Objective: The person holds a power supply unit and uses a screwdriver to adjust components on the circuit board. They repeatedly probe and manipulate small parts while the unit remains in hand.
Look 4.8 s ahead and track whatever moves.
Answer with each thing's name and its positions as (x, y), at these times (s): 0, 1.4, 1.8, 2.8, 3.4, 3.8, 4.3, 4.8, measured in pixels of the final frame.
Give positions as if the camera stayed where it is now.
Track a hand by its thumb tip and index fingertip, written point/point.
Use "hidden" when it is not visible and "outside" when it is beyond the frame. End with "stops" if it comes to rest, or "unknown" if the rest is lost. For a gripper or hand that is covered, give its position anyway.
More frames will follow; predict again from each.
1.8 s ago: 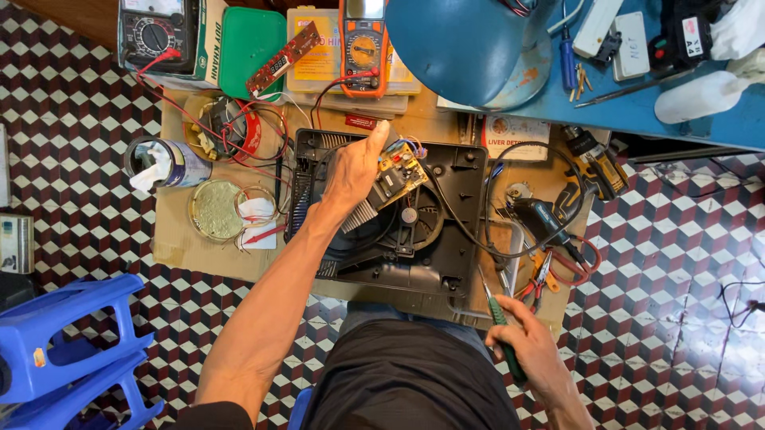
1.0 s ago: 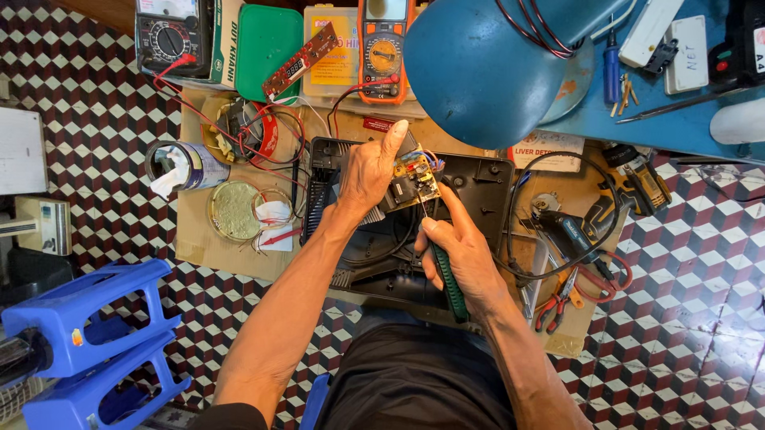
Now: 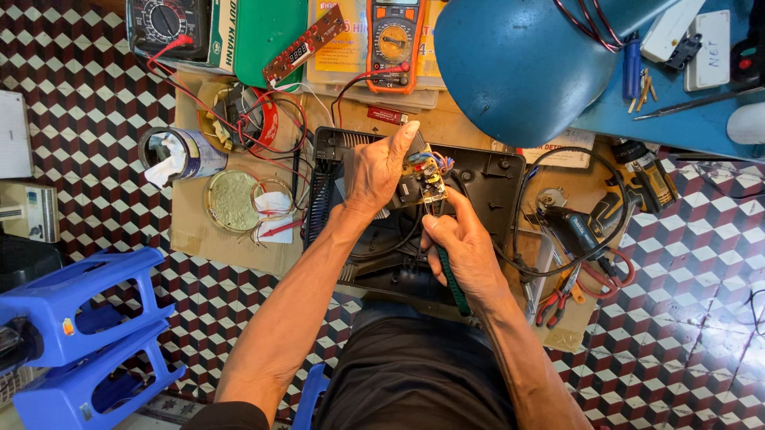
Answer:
left hand: (411, 131)/(408, 142) (414, 145)/(426, 126) (417, 144)/(429, 127) (415, 145)/(427, 127) (414, 136)/(410, 156) (414, 139)/(415, 150) (418, 142)/(422, 143) (416, 145)/(423, 136)

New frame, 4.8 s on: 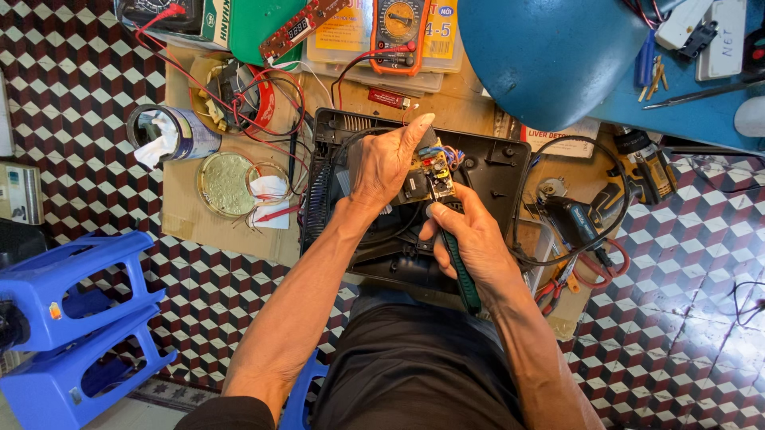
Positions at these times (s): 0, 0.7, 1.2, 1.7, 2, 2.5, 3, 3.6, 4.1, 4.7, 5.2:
left hand: (420, 129)/(428, 120) (413, 125)/(414, 129) (411, 126)/(418, 125) (417, 127)/(422, 121) (415, 128)/(420, 119) (414, 126)/(419, 122) (414, 131)/(419, 124) (414, 130)/(417, 121) (415, 128)/(421, 118) (420, 133)/(425, 132) (418, 140)/(427, 126)
right hand: (436, 205)/(433, 187) (430, 214)/(437, 182) (426, 213)/(438, 179) (427, 211)/(439, 177) (432, 210)/(441, 181) (433, 213)/(444, 179) (432, 211)/(443, 179) (441, 210)/(434, 185) (440, 209)/(437, 182) (438, 208)/(433, 197) (439, 211)/(429, 205)

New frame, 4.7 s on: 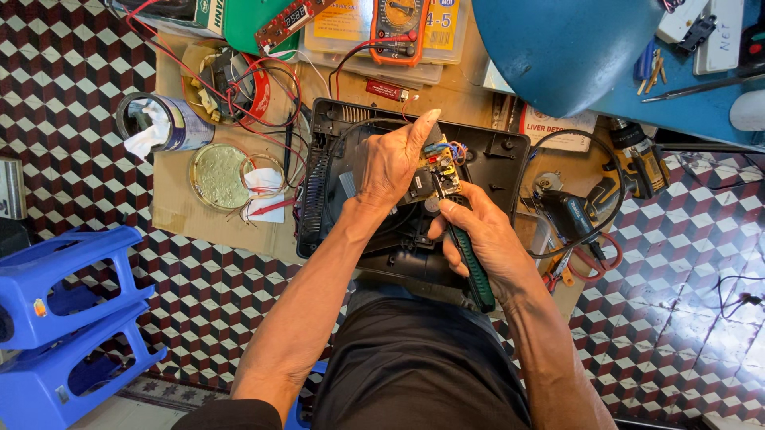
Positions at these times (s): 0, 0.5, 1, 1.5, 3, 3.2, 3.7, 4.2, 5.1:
circuit board with heatsink: (422, 177) (421, 178) (419, 179) (419, 178) (420, 179) (419, 179) (412, 182) (404, 189) (413, 218)
green utility knife: (470, 259) (472, 260) (474, 262) (477, 264) (462, 267) (467, 267) (474, 269) (494, 277) (502, 269)
left hand: (428, 124)/(430, 123) (425, 130)/(433, 116) (422, 125)/(427, 120) (425, 123)/(426, 128) (416, 117)/(413, 154) (413, 116)/(408, 160) (409, 115)/(396, 165) (391, 118)/(404, 157) (422, 202)/(422, 199)
right hand: (446, 200)/(439, 189) (448, 202)/(435, 197) (448, 206)/(434, 191) (450, 207)/(435, 185) (442, 209)/(451, 189) (449, 209)/(444, 189) (451, 211)/(436, 198) (492, 225)/(473, 217) (510, 265)/(526, 245)

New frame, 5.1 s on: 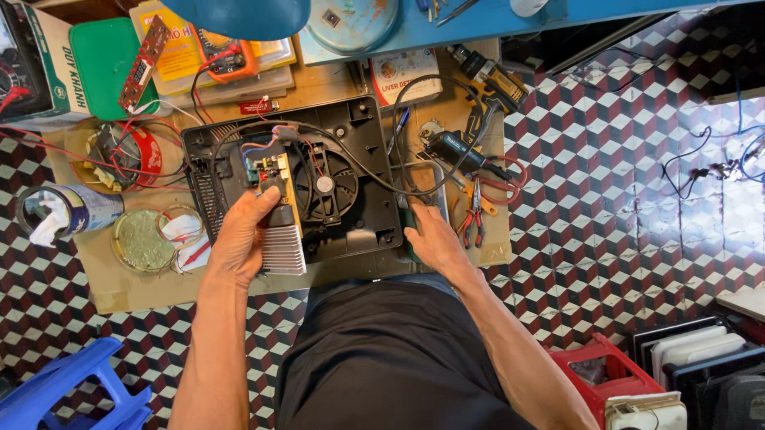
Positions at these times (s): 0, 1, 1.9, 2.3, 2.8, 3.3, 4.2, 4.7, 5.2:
circuit board with heatsink: (275, 208) (291, 214) (292, 221) (285, 213) (252, 207) (232, 204) (253, 199) (281, 209) (283, 209)
small blue screwdriver: (423, 4) (423, 4) (423, 4) (423, 4) (423, 4) (423, 4) (423, 4) (423, 4) outside
left hand: (272, 190)/(280, 190) (280, 196)/(295, 197) (268, 195)/(282, 208) (268, 187)/(280, 206) (243, 181)/(259, 186) (243, 183)/(255, 176) (245, 170)/(264, 176) (267, 185)/(282, 188) (270, 184)/(286, 189)
right hand: (411, 227)/(419, 205) (479, 178)/(482, 187) (367, 227)/(380, 195) (324, 209)/(331, 204) (216, 151)/(229, 128) (233, 153)/(240, 158) (401, 108)/(403, 114) outside/(485, 36) outside

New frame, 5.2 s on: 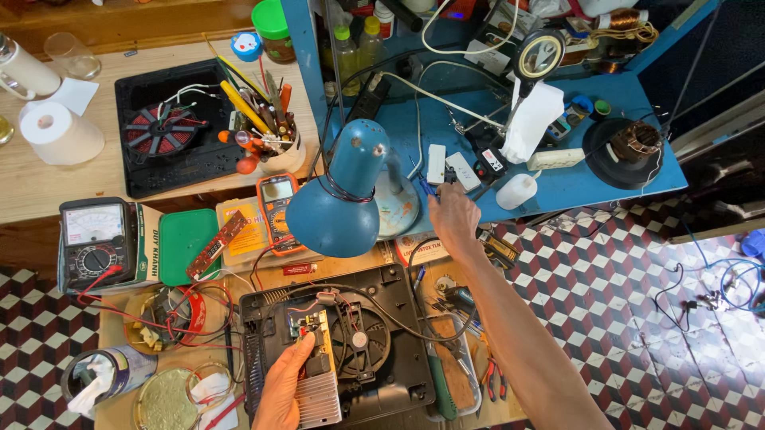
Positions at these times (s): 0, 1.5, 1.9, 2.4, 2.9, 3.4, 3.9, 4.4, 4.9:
circuit board with heatsink: (314, 363) (305, 337) (307, 338) (311, 337) (312, 338) (311, 340) (317, 337) stops
small blue screwdriver: (427, 188) (350, 327) (349, 328) (355, 333) (352, 335) (355, 337) (368, 350) (366, 348) (364, 340)
left hand: (306, 339)/(317, 343) (301, 302)/(316, 312) (301, 305)/(314, 312) (307, 309)/(314, 316) (308, 310)/(316, 312) (299, 310)/(313, 322) (303, 308)/(318, 313) stops
right hand: (430, 198)/(441, 196) (337, 331)/(333, 315) (340, 332)/(335, 319) (340, 328)/(339, 334) (339, 332)/(337, 328) (341, 335)/(336, 346) (348, 335)/(338, 345) (349, 334)/(341, 340) (350, 334)/(341, 337)

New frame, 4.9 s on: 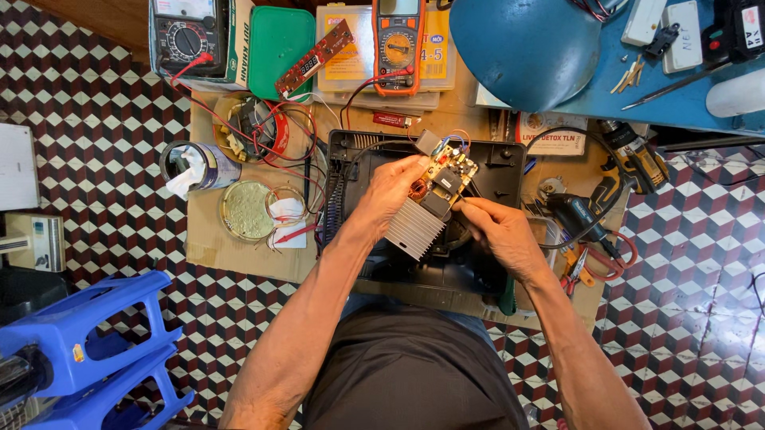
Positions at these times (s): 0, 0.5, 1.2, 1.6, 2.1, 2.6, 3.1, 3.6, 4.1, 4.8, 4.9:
left hand: (425, 161)/(438, 168) (429, 166)/(438, 177) (421, 172)/(435, 180) (421, 173)/(429, 188) (421, 175)/(434, 182) (424, 174)/(436, 183) (423, 174)/(437, 179) (422, 175)/(433, 180) (418, 174)/(432, 176) (423, 176)/(436, 170) (422, 176)/(435, 169)
right hand: (467, 208)/(452, 206) (465, 212)/(460, 201) (455, 210)/(456, 210) (455, 209)/(466, 204) (451, 211)/(469, 207) (451, 209)/(469, 204) (454, 207)/(468, 201) (456, 215)/(478, 201) (451, 207)/(459, 187) stops

